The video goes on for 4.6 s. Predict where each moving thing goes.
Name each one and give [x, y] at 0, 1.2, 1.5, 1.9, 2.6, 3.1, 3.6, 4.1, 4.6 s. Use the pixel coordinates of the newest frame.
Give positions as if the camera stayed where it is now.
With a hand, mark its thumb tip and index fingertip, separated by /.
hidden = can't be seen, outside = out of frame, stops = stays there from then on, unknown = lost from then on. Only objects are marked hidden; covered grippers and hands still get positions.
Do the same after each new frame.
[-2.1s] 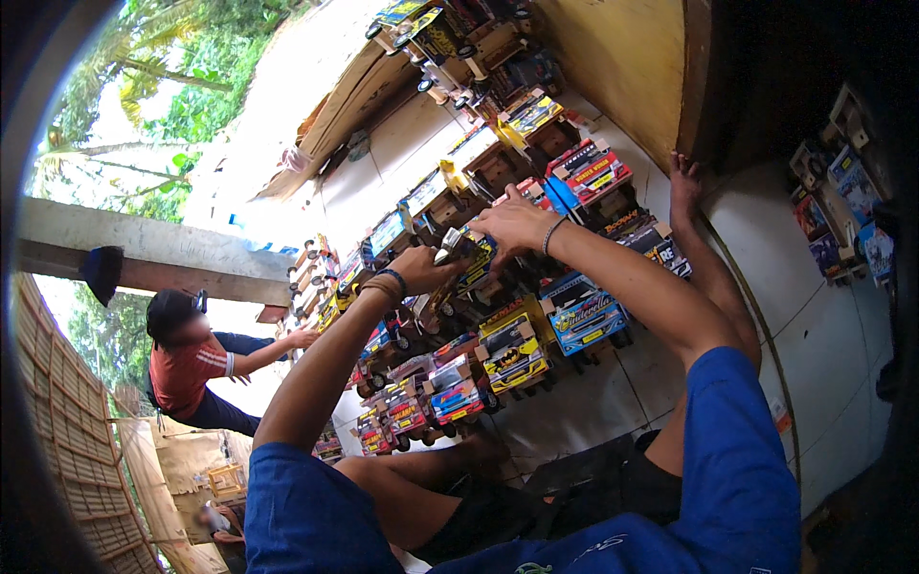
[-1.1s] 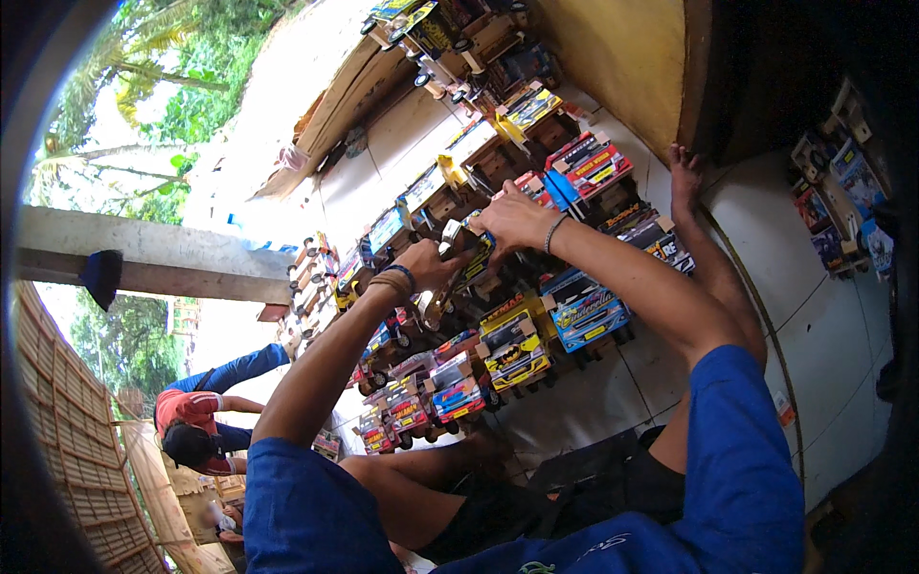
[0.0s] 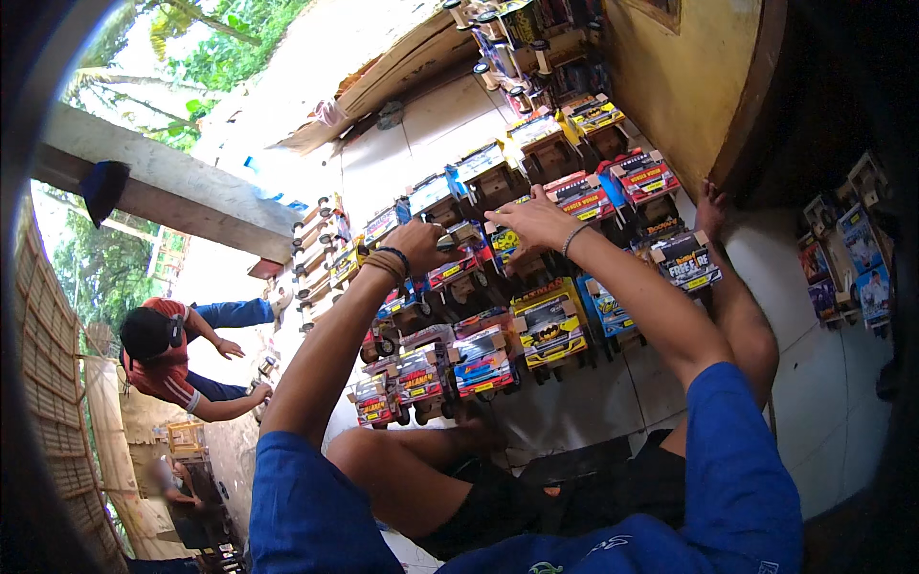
metal staple gun: [448, 240] [472, 239] [475, 237] [462, 235] [441, 247] [441, 240] [445, 242] [436, 243] [410, 266]
left hand: [463, 258]/[437, 242] [478, 258]/[451, 247] [482, 256]/[452, 249] [464, 251]/[441, 247] [450, 268]/[420, 269] [454, 265]/[427, 266] [464, 258]/[434, 271] [442, 262]/[416, 266] [416, 289]/[391, 281]
right hand: [512, 271]/[490, 218] [506, 276]/[487, 229] [506, 275]/[491, 230] [507, 277]/[485, 218] [477, 273]/[466, 229] [477, 271]/[463, 231] [479, 271]/[467, 232] [481, 272]/[464, 221] [449, 288]/[435, 248]

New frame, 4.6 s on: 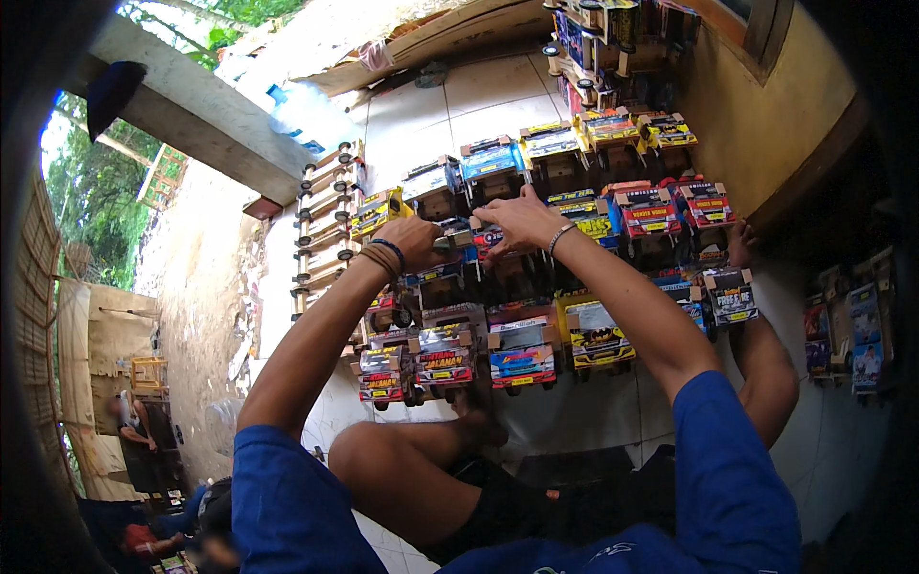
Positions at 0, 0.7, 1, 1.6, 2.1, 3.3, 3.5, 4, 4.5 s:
metal staple gun: [451, 232] [447, 234] [449, 232] [452, 232] [452, 231] [418, 249] [421, 244] [426, 242] [428, 244]
left hand: [454, 259]/[424, 245] [457, 257]/[429, 244] [457, 256]/[430, 242] [454, 254]/[423, 241] [455, 255]/[421, 242] [413, 269]/[395, 261] [424, 265]/[396, 258] [436, 265]/[408, 258] [442, 263]/[408, 266]
right hand: [490, 265]/[479, 219] [486, 267]/[479, 226] [487, 269]/[474, 224] [484, 270]/[475, 227] [486, 268]/[477, 228] [457, 281]/[446, 224] stops

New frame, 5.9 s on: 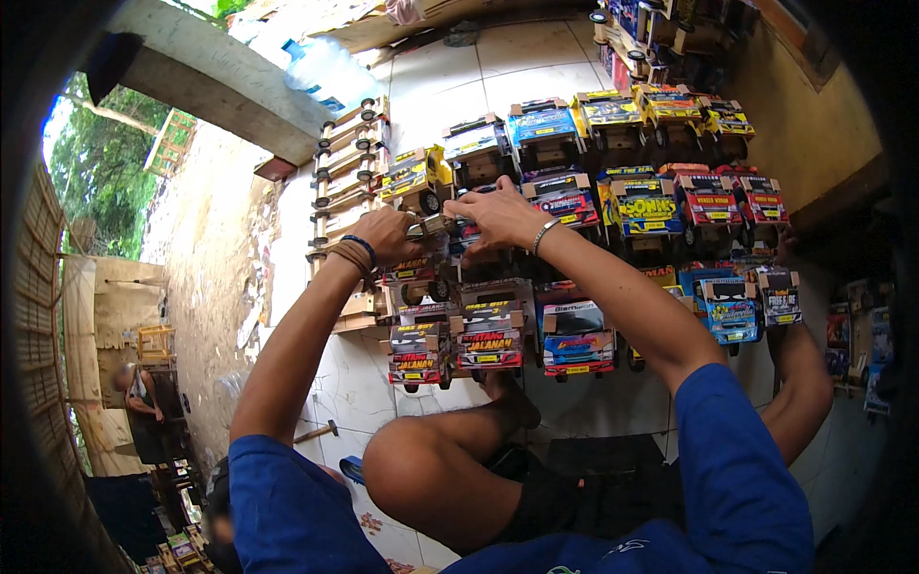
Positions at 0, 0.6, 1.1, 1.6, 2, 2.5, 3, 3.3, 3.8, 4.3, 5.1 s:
metal staple gun: [428, 228] [430, 224] [411, 224] [400, 261] [395, 249] [398, 247] [402, 247] [403, 250] [404, 245] [357, 266] [369, 265]
left hand: [427, 249]/[408, 233] [427, 248]/[407, 235] [404, 243]/[391, 230] [395, 279]/[382, 265] [407, 268]/[381, 264] [411, 267]/[391, 258] [413, 266]/[387, 259] [419, 265]/[391, 262] [416, 265]/[386, 264] [360, 283]/[346, 274] [368, 281]/[348, 275]
right hand: [469, 263]/[451, 211] [468, 264]/[451, 211] [469, 264]/[452, 197] [440, 277]/[427, 220] [438, 278]/[427, 228] [436, 276]/[424, 230] [434, 275]/[418, 230] [434, 277]/[419, 231] [437, 278]/[423, 229] [404, 294]/[394, 238] [407, 285]/[392, 240]

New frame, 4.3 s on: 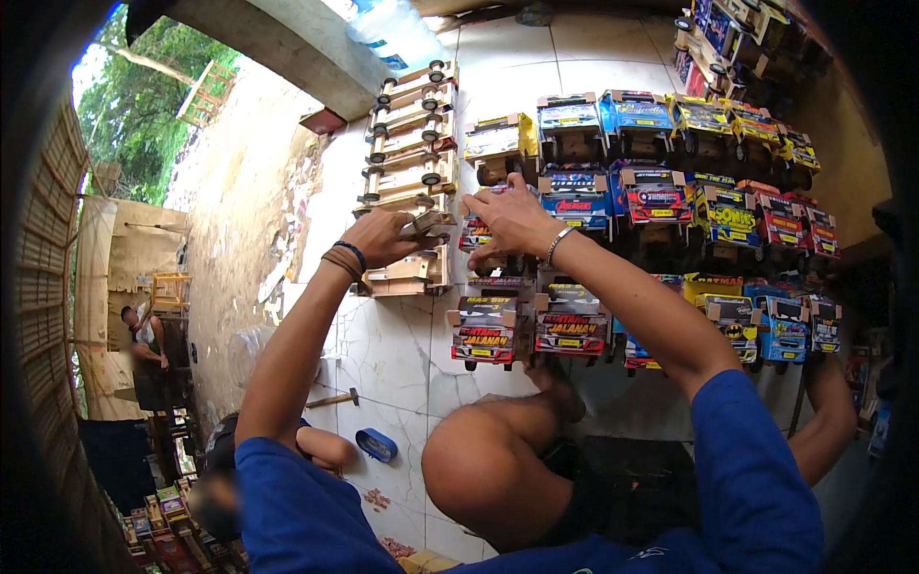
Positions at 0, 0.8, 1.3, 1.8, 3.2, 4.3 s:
metal staple gun: [425, 225] [436, 227] [439, 224] [439, 225] [484, 404] [660, 300]
left hand: [426, 244]/[410, 233] [434, 243]/[410, 235] [442, 240]/[415, 234] [446, 242]/[423, 233] [480, 429]/[457, 388] [653, 336]/[617, 301]
right hand: [475, 262]/[471, 201] [478, 254]/[468, 204] [475, 256]/[469, 204] [473, 257]/[468, 202] [543, 163]/[547, 157] unknown

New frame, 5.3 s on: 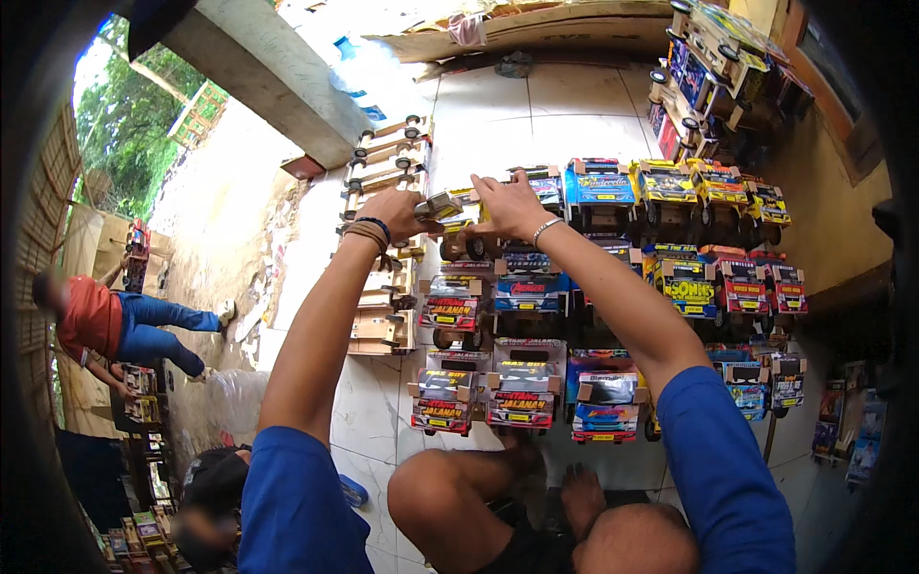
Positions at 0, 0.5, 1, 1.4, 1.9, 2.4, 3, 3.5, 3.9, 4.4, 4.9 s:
metal staple gun: [437, 208] [446, 208] [448, 206] [449, 207] [454, 207] [405, 213] [410, 210] [408, 208] [412, 209] [411, 211] [431, 202]
left hand: [442, 230]/[417, 212] [440, 220]/[421, 204] [456, 222]/[425, 206] [460, 220]/[418, 215] [466, 219]/[430, 220] [412, 234]/[387, 222] [414, 229]/[398, 218] [420, 229]/[400, 218] [422, 227]/[401, 219] [420, 229]/[400, 222] [432, 219]/[408, 207]
right hand: [468, 237]/[474, 176] [470, 232]/[474, 186] [470, 233]/[474, 187] [470, 233]/[473, 188] [472, 233]/[474, 187] [439, 246]/[442, 190] [432, 247]/[437, 202] [430, 249]/[437, 202] [428, 249]/[436, 203] [429, 249]/[435, 201] [501, 227]/[503, 165]

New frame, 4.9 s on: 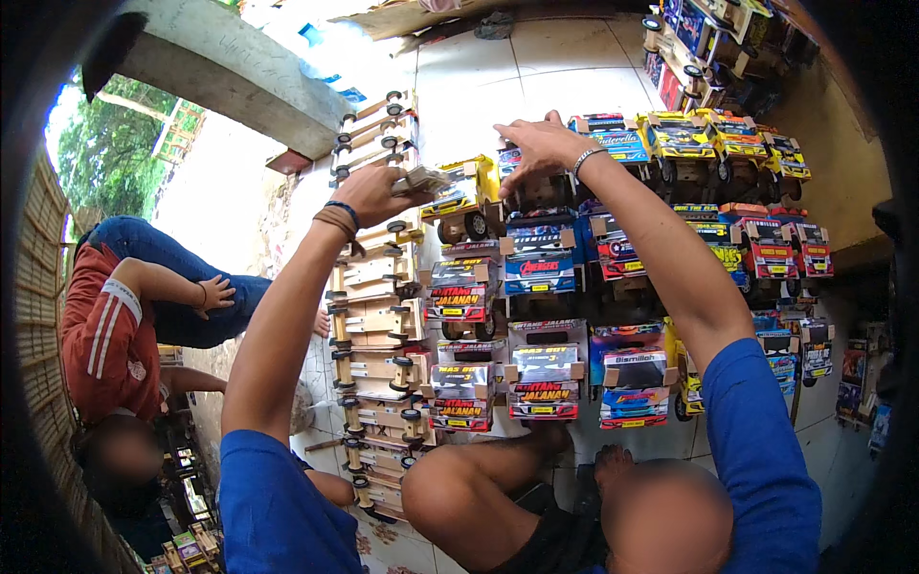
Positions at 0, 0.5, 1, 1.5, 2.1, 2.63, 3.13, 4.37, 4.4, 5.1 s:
metal staple gun: [421, 182] [472, 152] [476, 149] [473, 150] [472, 152] [475, 153] [505, 140] [515, 142] [514, 143] [515, 131]
left hand: [424, 201]/[397, 191] [482, 174]/[447, 160] [491, 173]/[450, 158] [484, 172]/[445, 158] [486, 171]/[440, 160] [481, 172]/[441, 158] [517, 164]/[471, 147] [530, 159]/[484, 146] [530, 159]/[483, 147] [514, 145]/[480, 134]
right hand: [502, 201]/[495, 132] [506, 195]/[505, 146] [503, 196]/[503, 147] [503, 197]/[502, 148] [501, 198]/[501, 149] [503, 199]/[501, 146] [545, 178]/[549, 134] [539, 182]/[545, 140] [539, 182]/[546, 140] [544, 175]/[545, 119]

